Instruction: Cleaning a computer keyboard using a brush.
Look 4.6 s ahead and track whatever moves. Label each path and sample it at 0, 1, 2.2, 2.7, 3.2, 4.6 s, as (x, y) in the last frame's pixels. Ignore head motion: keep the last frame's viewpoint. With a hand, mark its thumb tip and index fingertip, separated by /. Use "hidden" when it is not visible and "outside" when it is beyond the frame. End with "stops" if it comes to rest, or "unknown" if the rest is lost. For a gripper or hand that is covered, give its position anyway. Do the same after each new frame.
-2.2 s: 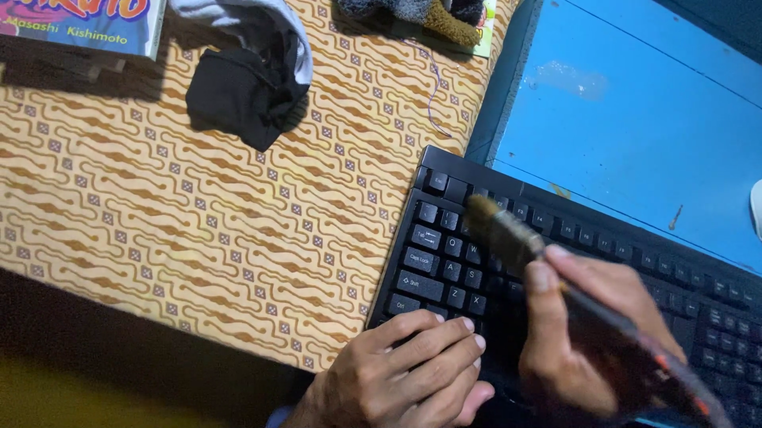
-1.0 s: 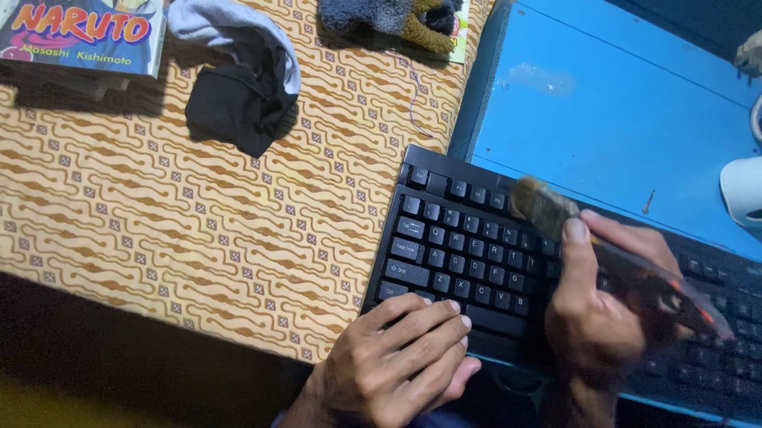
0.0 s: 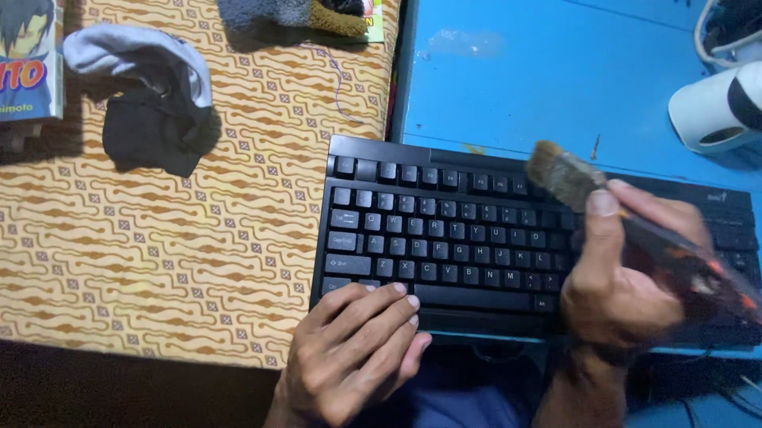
paintbrush with dark paint-stained handle: (637, 228) (673, 234) (599, 330) (611, 321) (559, 351) (742, 426)
left hand: (422, 327)/(413, 318) (423, 320)/(415, 316) (420, 312)/(422, 301) (422, 312)/(422, 303) (420, 321)/(417, 317) (452, 336)/(460, 328)
right hand: (599, 198)/(617, 192) (638, 204)/(655, 202) (552, 310)/(560, 284) (575, 314)/(585, 307) (517, 327)/(537, 300) (713, 392)/(730, 387)

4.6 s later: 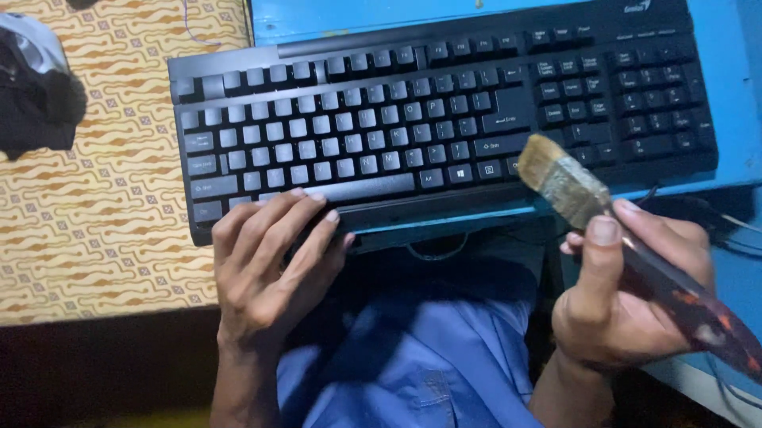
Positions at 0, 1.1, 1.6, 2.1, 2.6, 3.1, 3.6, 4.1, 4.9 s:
paintbrush with dark paint-stained handle: (633, 250) (563, 269) (618, 268) (643, 252) (683, 251) outside outside outside outside
left hand: (343, 232)/(333, 217) (447, 223)/(455, 212) (514, 205)/(530, 191) (516, 201)/(532, 191) (532, 196)/(548, 181) (571, 196)/(586, 182) (575, 201)/(590, 182) (585, 200)/(603, 169) (583, 179)/(597, 161)
right hand: (599, 220)/(625, 212) (542, 259)/(566, 252) (590, 253)/(634, 246) (622, 250)/(664, 242) (669, 240)/(701, 242) outside outside outside (747, 172)/(761, 178)

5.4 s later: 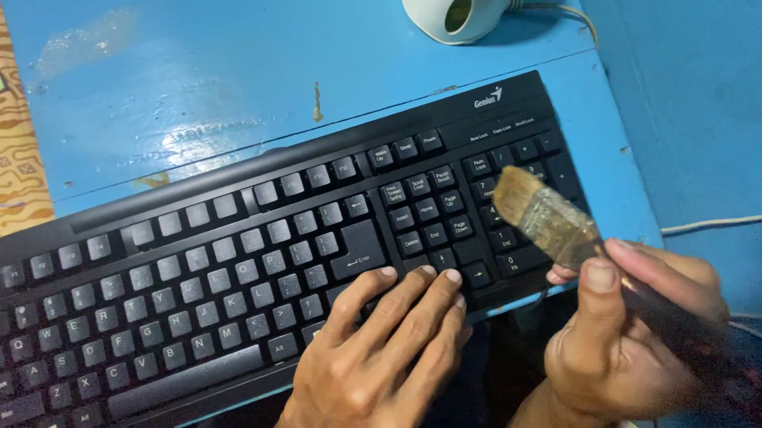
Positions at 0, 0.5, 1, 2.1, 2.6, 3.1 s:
paintbrush with dark paint-stained handle: (619, 273) (629, 282) (615, 322) (580, 321) (588, 312) (600, 347)
left hand: (453, 325)/(456, 305) (454, 328)/(453, 309) (451, 330)/(448, 321) (468, 359)/(447, 349) (463, 355)/(443, 346) (458, 354)/(440, 346)
right hand: (602, 264)/(618, 267) (614, 276)/(625, 275) (608, 315)/(608, 308) (563, 312)/(569, 313) (578, 310)/(582, 302) (610, 344)/(611, 337)

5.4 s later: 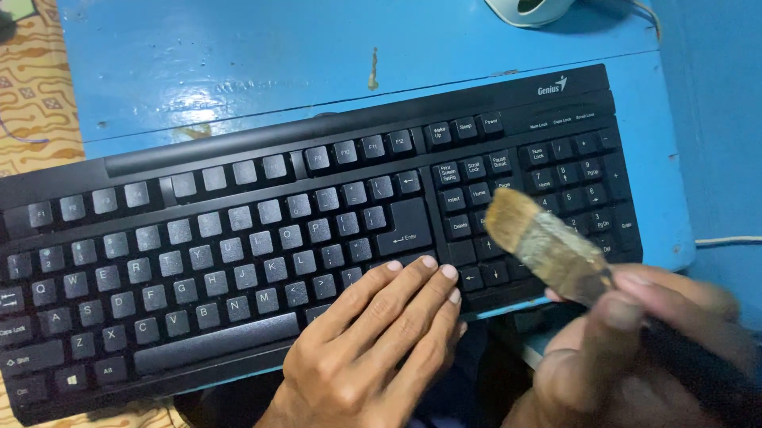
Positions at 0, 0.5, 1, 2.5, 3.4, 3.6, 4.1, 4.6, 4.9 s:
paintbrush with dark paint-stained handle: (625, 303) (623, 286) (651, 263) (645, 221) (599, 199) (583, 202) (571, 213) (544, 255) (513, 256)
left hand: (449, 316)/(451, 296) (455, 322)/(455, 301) (454, 323)/(455, 300) (458, 331)/(457, 305) (457, 337)/(454, 307) (453, 340)/(451, 307) (448, 348)/(451, 326) (443, 362)/(447, 340) (429, 364)/(437, 344)
right hand: (616, 292)/(630, 281) (588, 279)/(606, 270) (598, 263)/(615, 258) (633, 202)/(656, 196) (562, 158)/(587, 158) (539, 153)/(564, 160) (533, 195)/(563, 187) (509, 233)/(523, 224) (488, 239)/(522, 222)

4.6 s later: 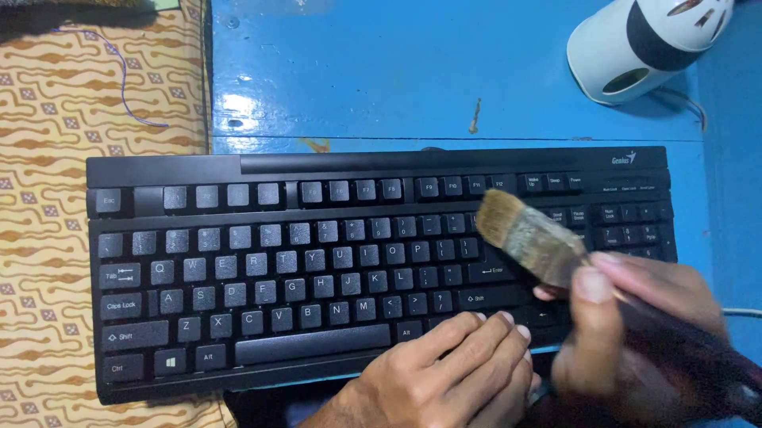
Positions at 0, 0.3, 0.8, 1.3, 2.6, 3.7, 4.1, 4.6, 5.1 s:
paintbrush with dark paint-stained handle: (613, 297) (593, 294) (568, 289) (537, 303) (532, 334) (564, 396) (513, 387) (466, 396) (413, 394)
left hand: (517, 383)/(522, 363) (509, 383)/(517, 365) (488, 404)/(472, 388) (331, 358)/(319, 342) (276, 381)/(270, 363) (276, 395)/(270, 378) (276, 396)/(269, 382) (276, 401)/(264, 387) (278, 407)/(262, 389)
right hand: (584, 274)/(591, 268) (573, 277)/(599, 267) (535, 268)/(556, 264) (514, 295)/(534, 287) (503, 304)/(527, 312) (529, 353)/(553, 354) (483, 359)/(501, 360) (431, 345)/(446, 360) (379, 341)/(399, 343)

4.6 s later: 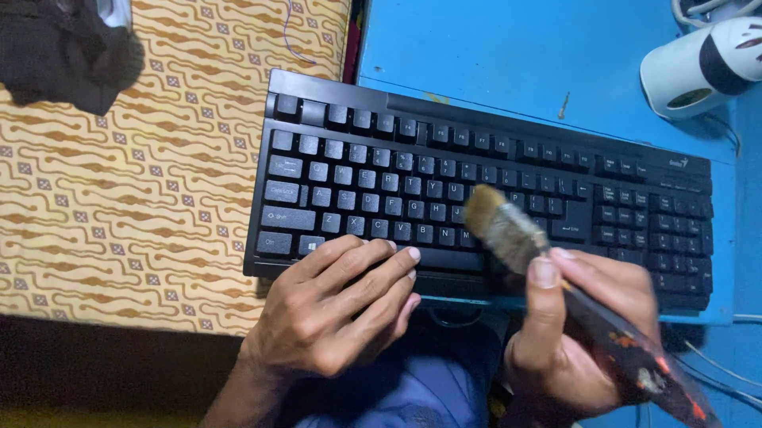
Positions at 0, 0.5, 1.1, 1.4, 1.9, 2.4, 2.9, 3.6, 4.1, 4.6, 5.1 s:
paintbrush with dark paint-stained handle: (575, 300) (543, 286) (536, 294) (610, 318) (564, 317) (540, 309) (485, 300) (460, 283) (388, 275) (409, 288) (437, 296)
left hand: (410, 290)/(408, 274) (411, 295)/(405, 275) (388, 301)/(383, 285) (385, 303)/(384, 285) (378, 299)/(375, 287) (377, 301)/(370, 288) (335, 304)/(330, 289) (316, 293)/(303, 287) (305, 299)/(293, 289) (294, 304)/(283, 297) (299, 302)/(289, 294)
right hand: (545, 261)/(558, 273) (514, 247)/(533, 248) (507, 269)/(518, 271) (580, 312)/(557, 317) (539, 291)/(560, 291) (509, 281)/(530, 282) (460, 271)/(484, 273) (438, 268)/(455, 270) (369, 263)/(389, 252) (394, 272)/(414, 267) (420, 281)/(444, 281)

